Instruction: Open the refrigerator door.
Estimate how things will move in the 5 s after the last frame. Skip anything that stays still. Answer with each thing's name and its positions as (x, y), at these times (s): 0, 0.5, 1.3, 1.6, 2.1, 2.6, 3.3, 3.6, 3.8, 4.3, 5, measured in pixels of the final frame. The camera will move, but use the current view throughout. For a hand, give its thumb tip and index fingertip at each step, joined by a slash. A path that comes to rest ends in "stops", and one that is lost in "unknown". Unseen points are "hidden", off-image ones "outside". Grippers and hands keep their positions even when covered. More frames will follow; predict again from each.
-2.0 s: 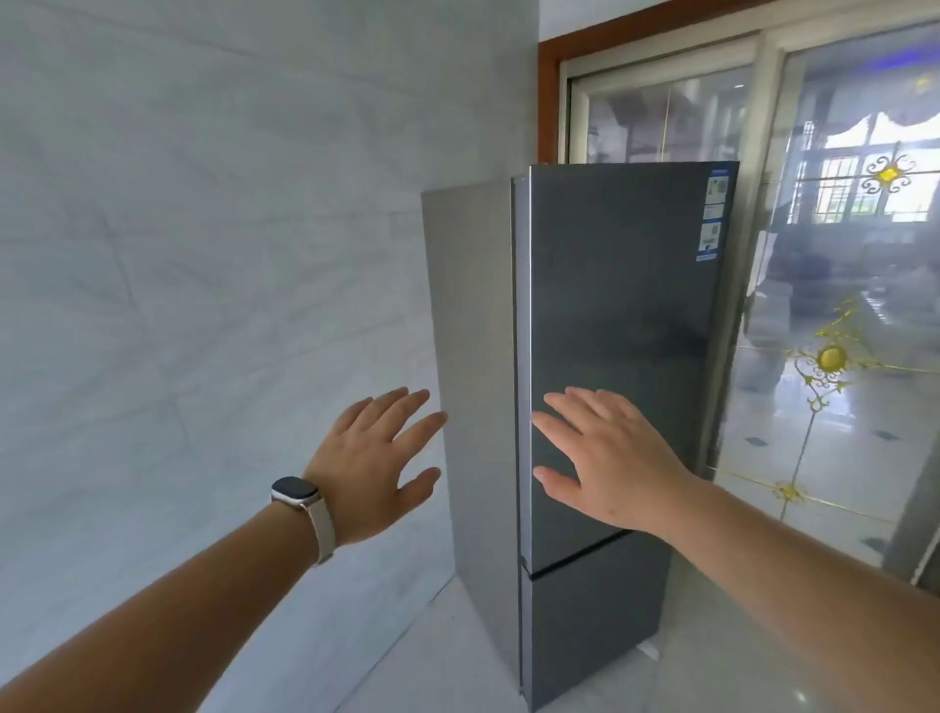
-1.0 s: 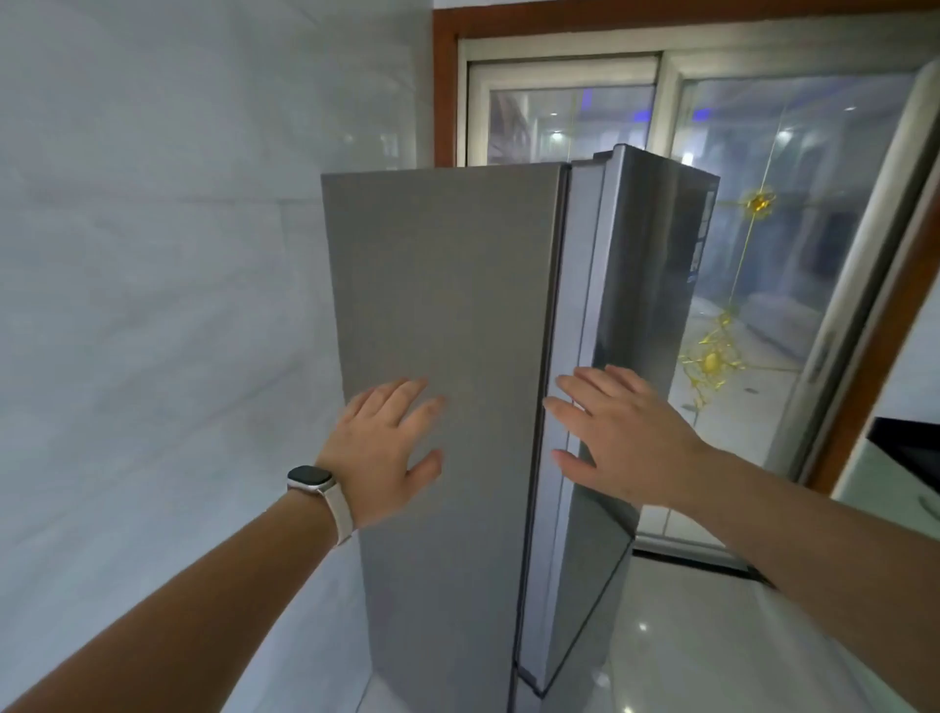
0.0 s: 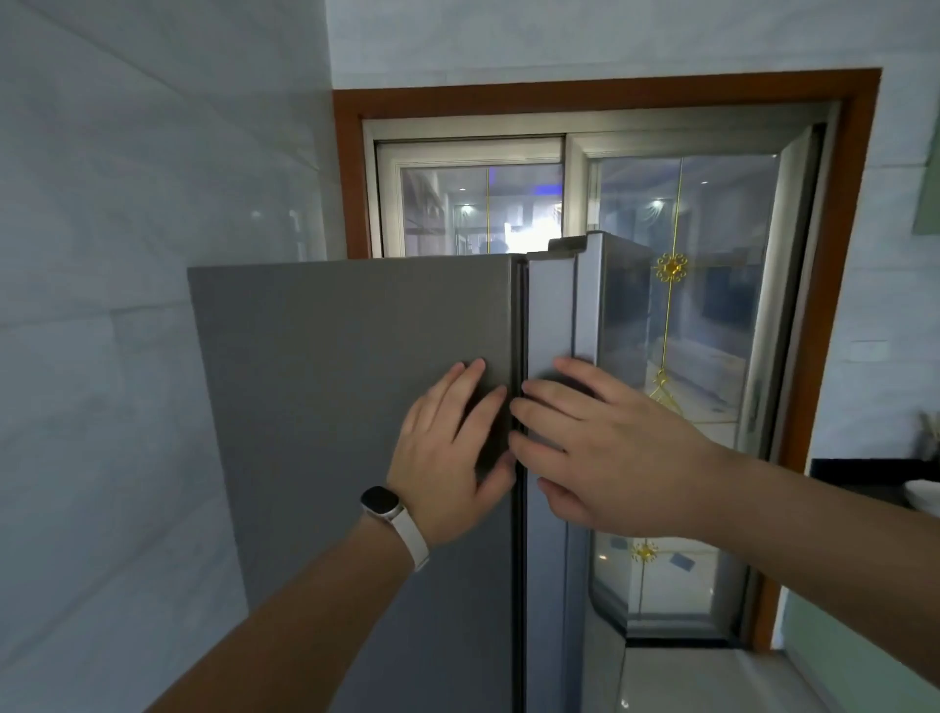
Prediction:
upper refrigerator door: (585, 515) (583, 522) (677, 559) (658, 560) (671, 560) (724, 500) (762, 499) (751, 483) (741, 449) (710, 428) (684, 406)
left hand: (506, 442)/(494, 385) (520, 446)/(500, 380) (516, 449)/(500, 382) (515, 452)/(509, 389) (647, 487)/(648, 415) (818, 498)/(825, 437) outside outside outside outside (936, 398)/outside
right hand: (544, 467)/(531, 431) (530, 460)/(530, 441) (606, 463)/(610, 451) (616, 482)/(614, 460) (672, 497)/(665, 463) (876, 505)/(877, 449) outside outside outside outside outside

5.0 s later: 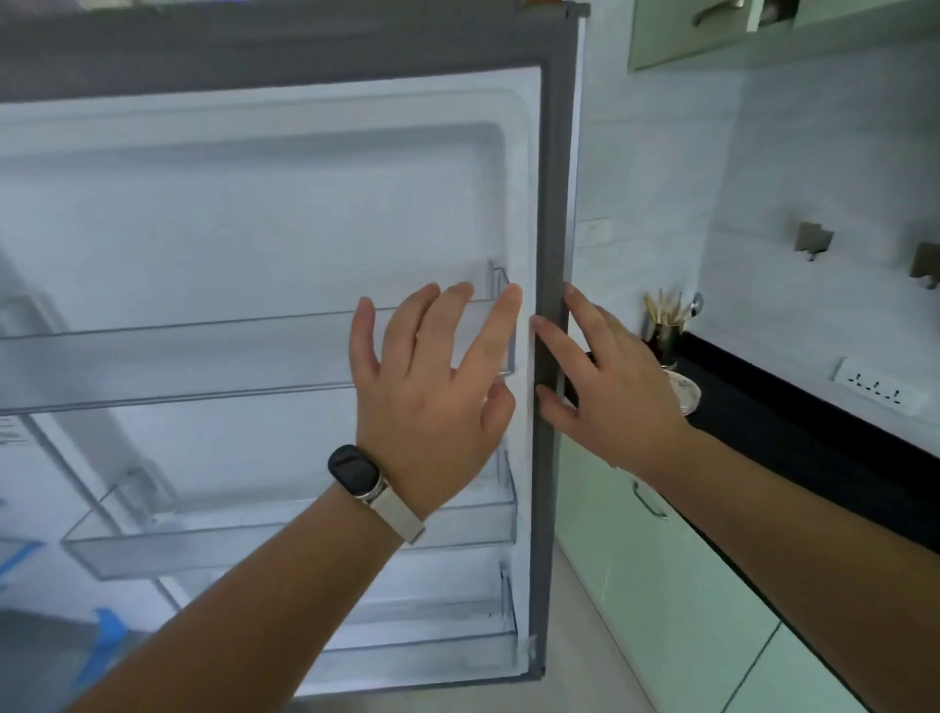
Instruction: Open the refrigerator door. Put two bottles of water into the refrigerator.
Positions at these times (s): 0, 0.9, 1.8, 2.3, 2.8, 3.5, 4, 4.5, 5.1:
upper refrigerator door: (279, 368) (359, 349) (333, 378) (333, 378) (333, 378) hidden hidden hidden hidden
left hand: (478, 361)/(491, 284) (483, 338)/(473, 265) (178, 649)/(133, 595) outside unknown
right hand: (543, 379)/(544, 318) (527, 358)/(516, 323) (291, 555)/(273, 521) outside outside unknown

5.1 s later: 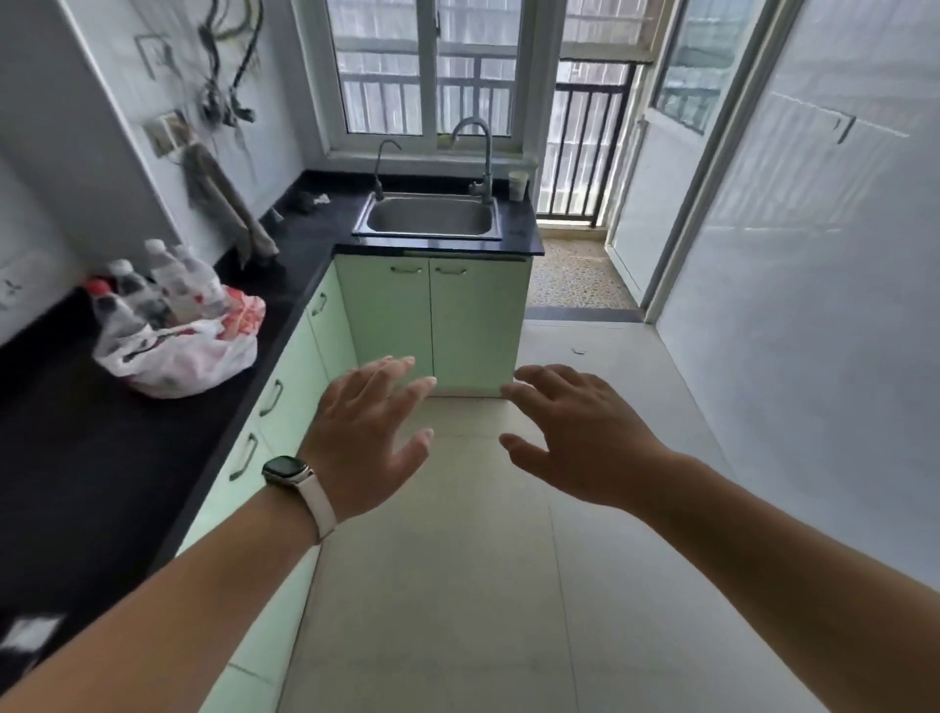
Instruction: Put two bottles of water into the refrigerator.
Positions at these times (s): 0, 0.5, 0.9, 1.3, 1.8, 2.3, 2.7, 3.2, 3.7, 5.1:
red-capped water bottle: (117, 319) (117, 319) (117, 319) (117, 319) (117, 319) (117, 319) (122, 319) (121, 322) (118, 320) (100, 516)
white-capped water bottle with red-white label: (204, 287) (204, 287) (204, 287) (204, 287) (204, 287) (204, 287) (204, 287) (201, 285) (195, 292) (107, 407)
left hand: (424, 433)/(422, 388) (377, 366)/(367, 337) (407, 286)/(396, 263) (336, 297)/(318, 279) (205, 287)/(188, 278) (131, 294)/(111, 285) (123, 303)/(90, 319) (144, 301)/(114, 311) (136, 300)/(108, 305) (98, 487)/(71, 506)
right hand: (502, 438)/(507, 391) (438, 352)/(436, 324) (459, 272)/(453, 251) (383, 271)/(374, 253) (259, 254)/(251, 238) (194, 246)/(192, 230) (196, 264)/(199, 245) (202, 289)/(194, 277) (201, 297)/(184, 284) (131, 415)/(64, 403)

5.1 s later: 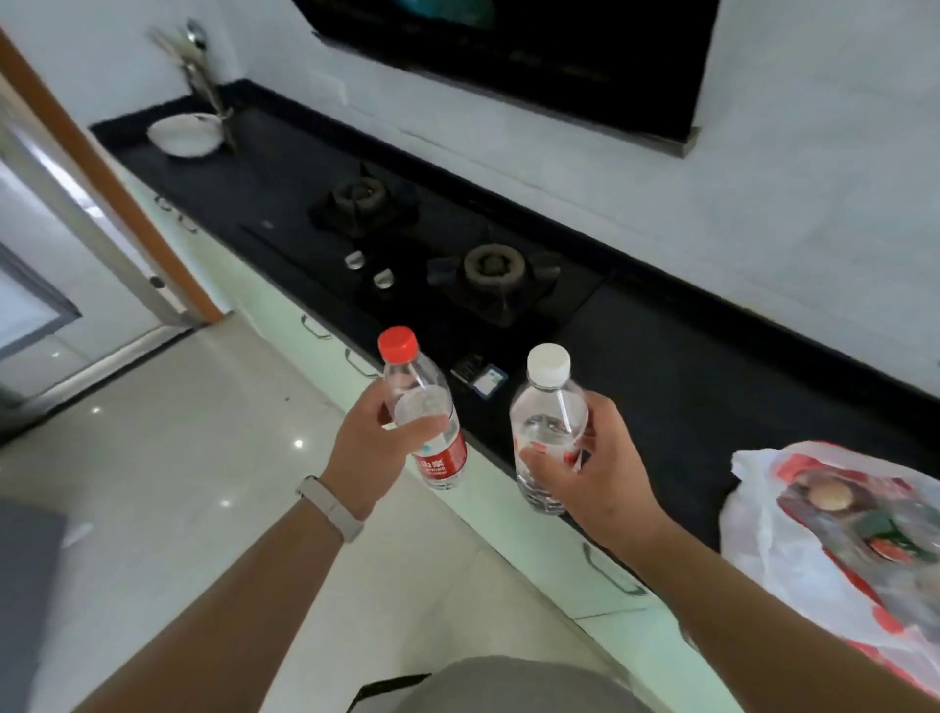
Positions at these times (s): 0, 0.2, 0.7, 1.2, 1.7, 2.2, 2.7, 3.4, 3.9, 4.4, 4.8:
red-capped water bottle: (426, 416) (295, 430) (8, 520) outside outside outside outside outside outside hidden hidden
white-capped water bottle with red-white label: (548, 434) (399, 429) (141, 443) (12, 362) outside outside outside outside outside outside outside
left hand: (442, 416)/(427, 396) (323, 428)/(303, 401) (61, 505)/(21, 486) outside outside outside outside outside outside unknown
right hand: (523, 453)/(560, 397) (377, 452)/(410, 394) (122, 477)/(138, 414) outside/(6, 345) outside outside outside outside outside outside outside

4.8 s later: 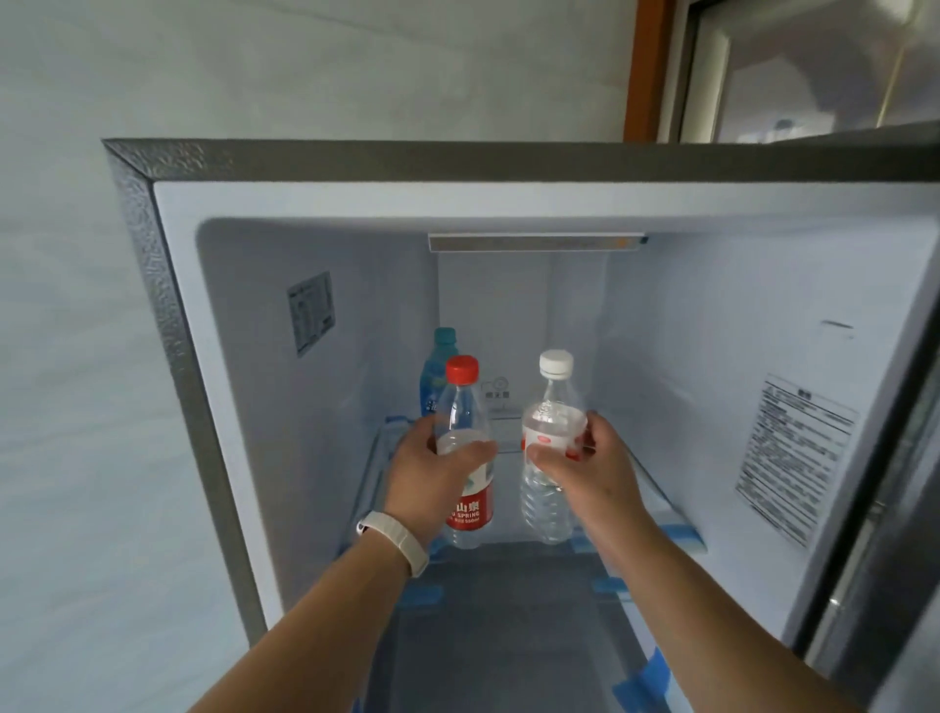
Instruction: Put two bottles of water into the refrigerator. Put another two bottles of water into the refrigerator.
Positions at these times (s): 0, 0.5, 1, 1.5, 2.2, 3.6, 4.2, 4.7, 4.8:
red-capped water bottle: (466, 456) (461, 444) (476, 427) (507, 389) (508, 388) (503, 503) hidden hidden hidden
white-capped water bottle with red-white label: (552, 450) (541, 460) (550, 442) (561, 397) (562, 395) (562, 395) hidden hidden hidden
left hand: (492, 444)/(471, 422) (494, 450)/(473, 421) (507, 492)/(483, 454) (526, 446)/(502, 420) (528, 441)/(504, 426) outside unknown
right hand: (525, 451)/(552, 418) (520, 463)/(548, 429) (515, 499)/(542, 466) (534, 444)/(546, 425) (554, 450)/(584, 429) outside unknown

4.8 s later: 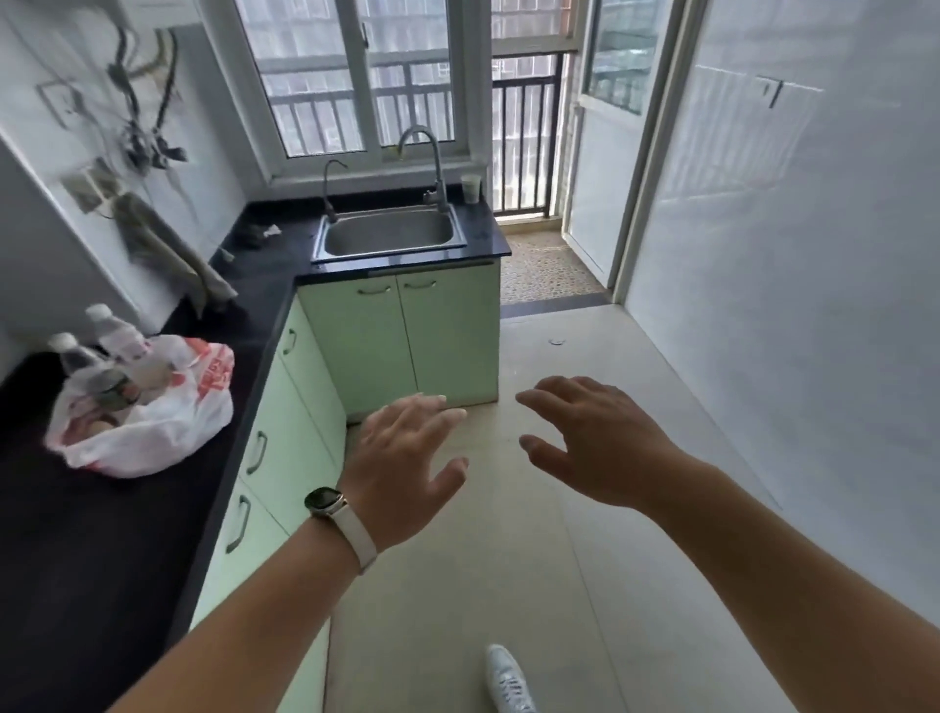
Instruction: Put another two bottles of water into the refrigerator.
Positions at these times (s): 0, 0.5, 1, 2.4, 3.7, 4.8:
green-label water bottle: (96, 376) (96, 376) (96, 376) (96, 376) (59, 373) outside
white-capped water bottle with red-white label: (128, 347) (128, 347) (128, 347) (128, 347) (98, 331) outside
left hand: (460, 459)/(456, 421) (361, 356)/(349, 340) (218, 375)/(202, 364) (102, 381)/(81, 382) (94, 360)/(49, 369) (34, 496)/outside
right hand: (519, 438)/(516, 392) (399, 326)/(388, 302) (272, 335)/(259, 316) (133, 338)/(140, 330) (114, 344)/(96, 330) (9, 470)/outside

